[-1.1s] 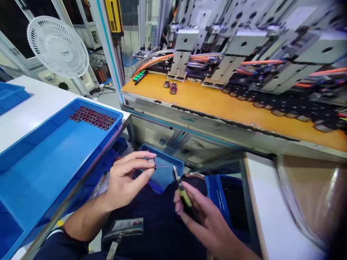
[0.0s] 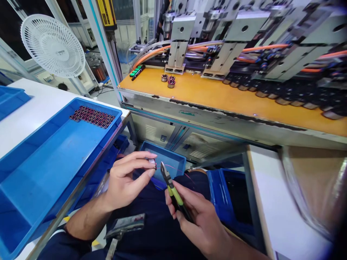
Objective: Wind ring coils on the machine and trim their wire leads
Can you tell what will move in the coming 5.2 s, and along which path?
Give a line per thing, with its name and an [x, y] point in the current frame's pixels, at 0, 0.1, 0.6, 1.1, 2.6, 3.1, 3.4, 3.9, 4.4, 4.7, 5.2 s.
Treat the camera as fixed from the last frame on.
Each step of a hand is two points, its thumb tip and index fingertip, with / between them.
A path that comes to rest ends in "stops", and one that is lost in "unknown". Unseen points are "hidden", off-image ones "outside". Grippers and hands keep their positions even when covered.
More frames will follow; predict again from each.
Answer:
green and black wire cutters: [174, 192] [178, 190] [185, 207] [177, 208] hidden hidden hidden [205, 85] [207, 86] [209, 89] [209, 89]
ring coil with red windings: [152, 163] [151, 166] [153, 173] [150, 171] [86, 177] [80, 127] [78, 123] hidden hidden hidden hidden
ring coil with red windings: [171, 82] [171, 82] [171, 82] [171, 82] [171, 82] [171, 82] [171, 82] [171, 82] [158, 90] [148, 150] [146, 168]
left hand: [151, 173]/[156, 168] [150, 175]/[155, 171] [150, 178]/[155, 169] [147, 179]/[146, 178] [86, 178]/[89, 168] [83, 124]/[83, 125] [83, 121]/[80, 121] [146, 97]/[143, 88] [165, 92]/[157, 78] [154, 155]/[142, 130] [152, 177]/[138, 149]
right hand: [175, 208]/[168, 181] [176, 207]/[172, 180] [191, 234]/[187, 195] [186, 242]/[176, 196] unknown

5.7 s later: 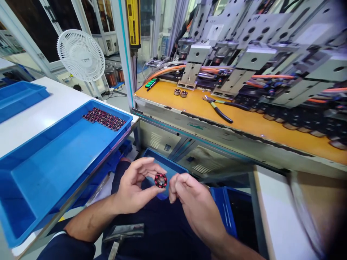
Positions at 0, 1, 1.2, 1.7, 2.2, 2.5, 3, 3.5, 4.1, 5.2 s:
ring coil with red windings: [160, 181] [167, 189] [169, 193] [167, 192] [170, 198] [170, 198] [168, 199] [170, 202] [173, 197] [174, 193]
left hand: [162, 192]/[155, 160] [167, 198]/[171, 182] [169, 203]/[173, 188] [167, 204]/[173, 186] [172, 212]/[178, 191] [173, 215]/[179, 189] [171, 219]/[176, 196] [169, 218]/[178, 199] [173, 218]/[177, 182] [170, 204]/[174, 190]
right hand: [174, 180]/[174, 188] [178, 185]/[185, 200] [181, 190]/[183, 188] [177, 186]/[181, 193] [180, 193]/[183, 205] [182, 195]/[185, 206] [193, 207]/[191, 204] [186, 212]/[182, 207] [186, 200]/[182, 202] [184, 196]/[182, 203]

